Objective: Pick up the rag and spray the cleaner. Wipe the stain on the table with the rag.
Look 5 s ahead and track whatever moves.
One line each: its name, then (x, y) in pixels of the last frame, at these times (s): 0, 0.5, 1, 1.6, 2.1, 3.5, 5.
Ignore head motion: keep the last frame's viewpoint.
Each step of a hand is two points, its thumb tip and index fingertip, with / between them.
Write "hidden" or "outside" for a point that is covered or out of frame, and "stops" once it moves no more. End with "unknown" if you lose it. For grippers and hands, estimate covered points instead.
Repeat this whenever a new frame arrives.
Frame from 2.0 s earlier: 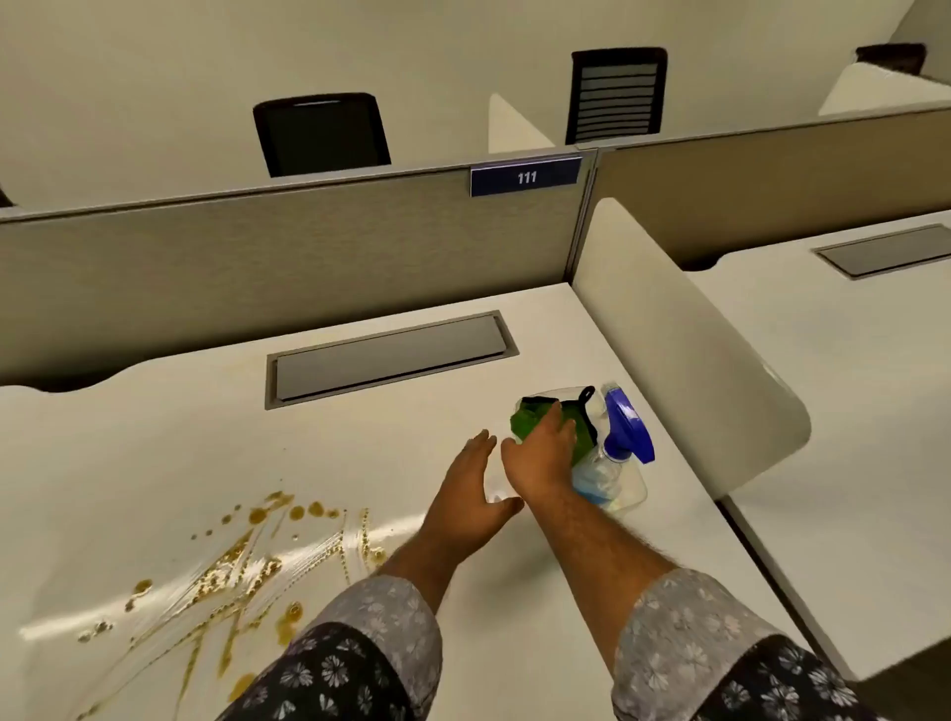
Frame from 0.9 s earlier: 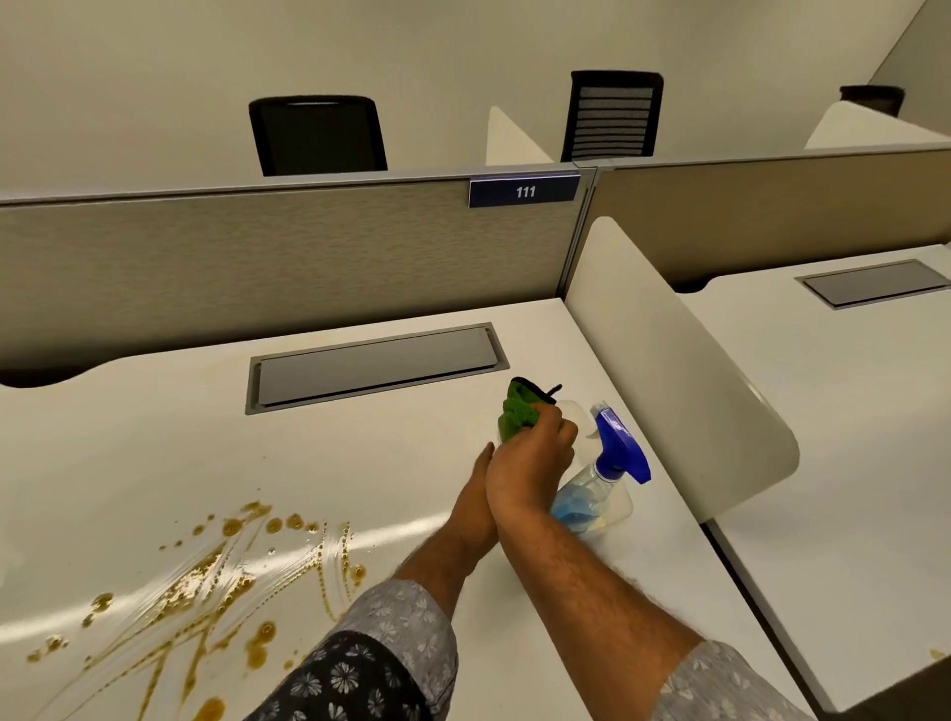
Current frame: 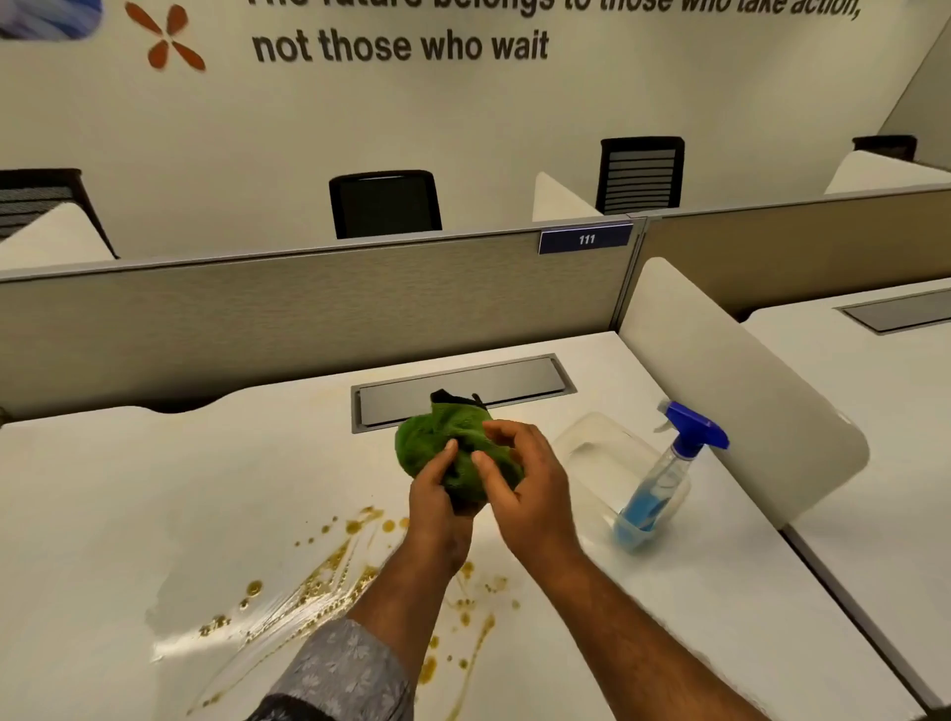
green rag with black trim: (450, 449) (502, 481) (570, 512) (587, 530) (576, 504) (620, 537) (507, 700)
spray bottle with blue nozzle: (663, 479) (663, 479) (649, 479) (665, 468) (684, 575) (694, 566) (702, 593)
right hand: (481, 453)/(485, 428) (668, 480)/(683, 480) (651, 452)/(669, 424) (679, 436)/(680, 410) (664, 517)/(669, 516) (745, 557)/(741, 502) outside/(486, 665)

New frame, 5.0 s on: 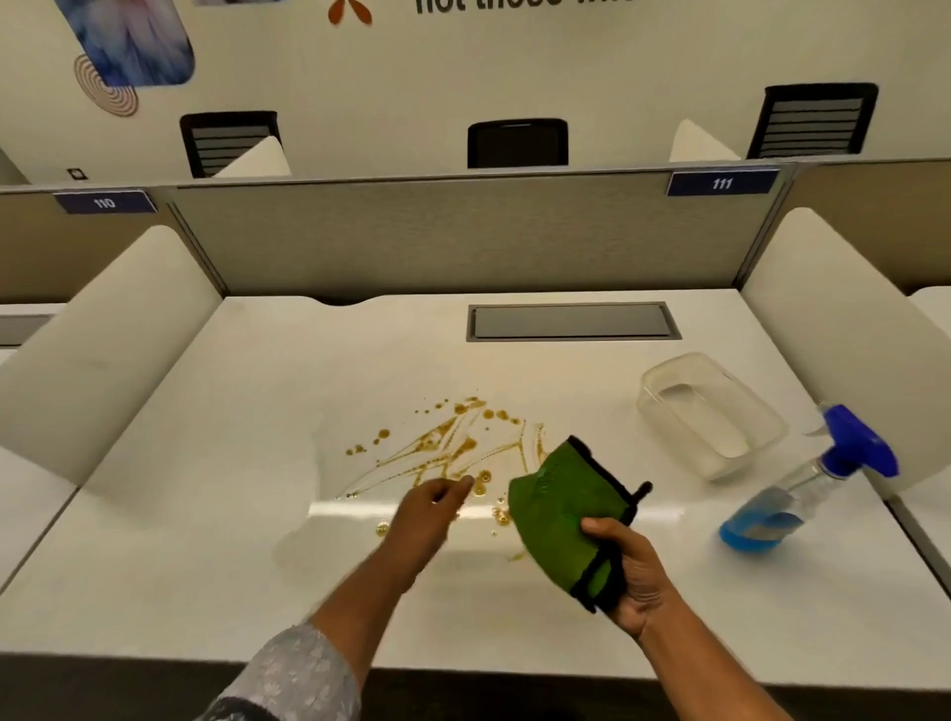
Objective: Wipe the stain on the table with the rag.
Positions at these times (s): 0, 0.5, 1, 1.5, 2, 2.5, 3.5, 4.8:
green rag with black trim: (572, 517) (606, 474) (501, 512) (496, 460) (409, 421) (415, 530) (383, 491) (551, 414)
left hand: (470, 477)/(472, 497) (322, 466)/(312, 448) (304, 437)/(301, 417) stops
right hand: (568, 530)/(558, 499) (596, 514)/(603, 483) (452, 539)/(516, 519) (484, 483)/(521, 455) (403, 452)/(418, 420) (441, 566)/(436, 518) (405, 522)/(411, 488) (529, 424)/(554, 405)

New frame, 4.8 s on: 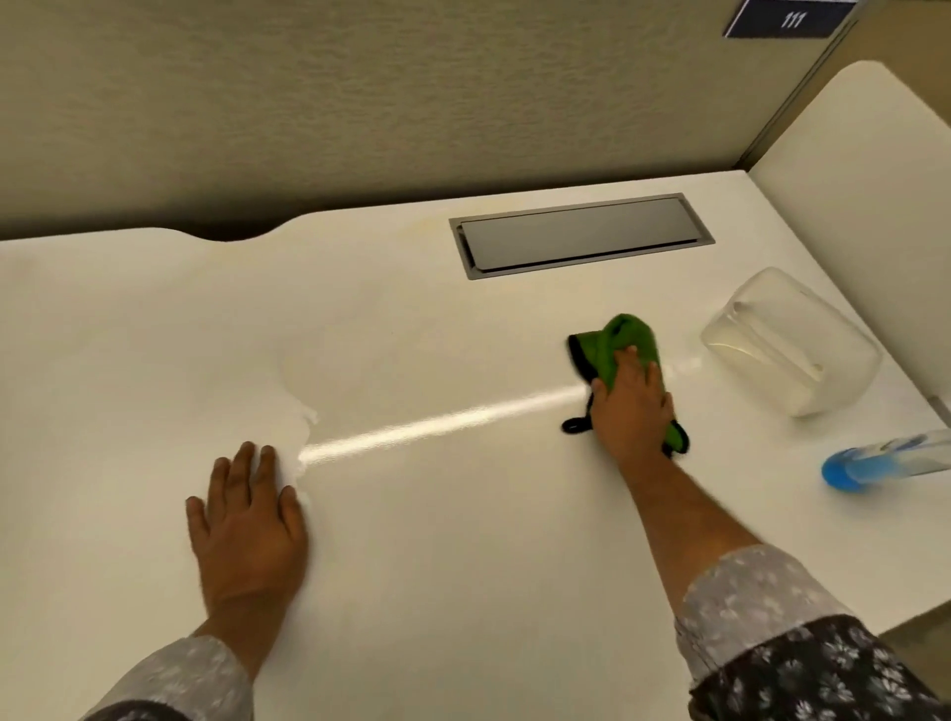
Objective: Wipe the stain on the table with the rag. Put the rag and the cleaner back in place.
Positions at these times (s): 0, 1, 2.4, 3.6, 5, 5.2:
green rag with black trim: (624, 372) (446, 632) (798, 598) (925, 481) (820, 325) (820, 325)
left hand: (281, 494)/(258, 457) (302, 504)/(278, 458) (805, 669)/(756, 566) (904, 482)/(849, 417) (813, 440)/(844, 420) (863, 495)/(873, 462)
right hand: (598, 389)/(621, 358) (459, 596)/(441, 588) (792, 594)/(765, 540) (928, 484)/(940, 414) (837, 498)/(840, 452) (875, 528)/(885, 497)

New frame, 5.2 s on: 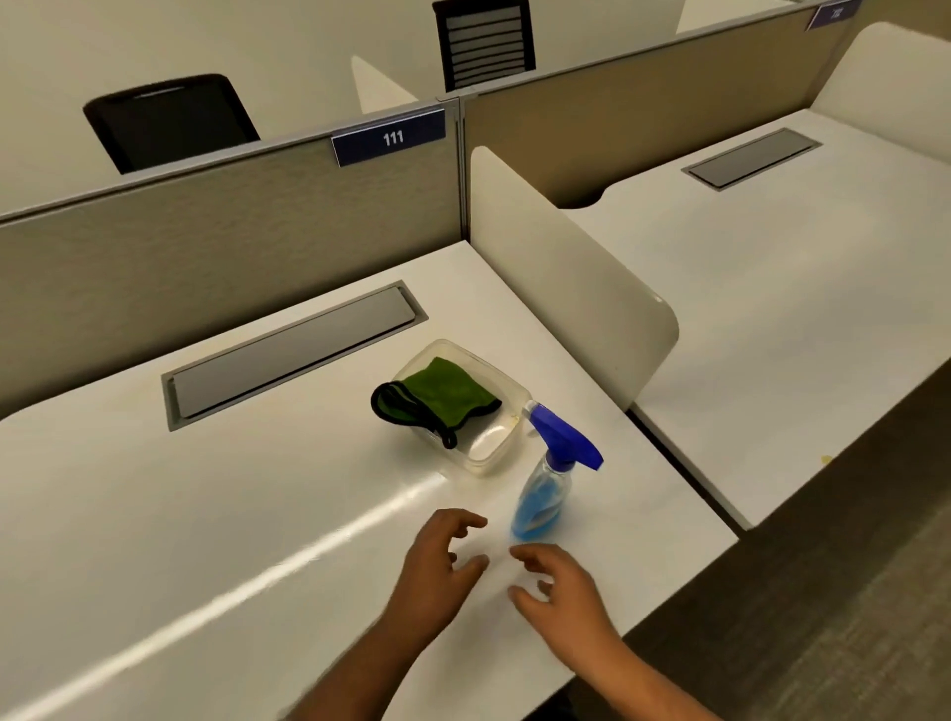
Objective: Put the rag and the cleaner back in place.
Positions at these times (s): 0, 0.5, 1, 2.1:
spray bottle with blue nozzle: (550, 479) (547, 483) (498, 388) (488, 423)
clear plastic container: (464, 406) (464, 406) (464, 406) (488, 407)
left hand: (486, 557)/(486, 522) (542, 519)/(524, 487) (504, 434)/(480, 401) (477, 465)/(458, 438)
right hand: (505, 587)/(507, 552) (546, 520)/(562, 472) (511, 426)/(518, 378) (519, 457)/(533, 417)

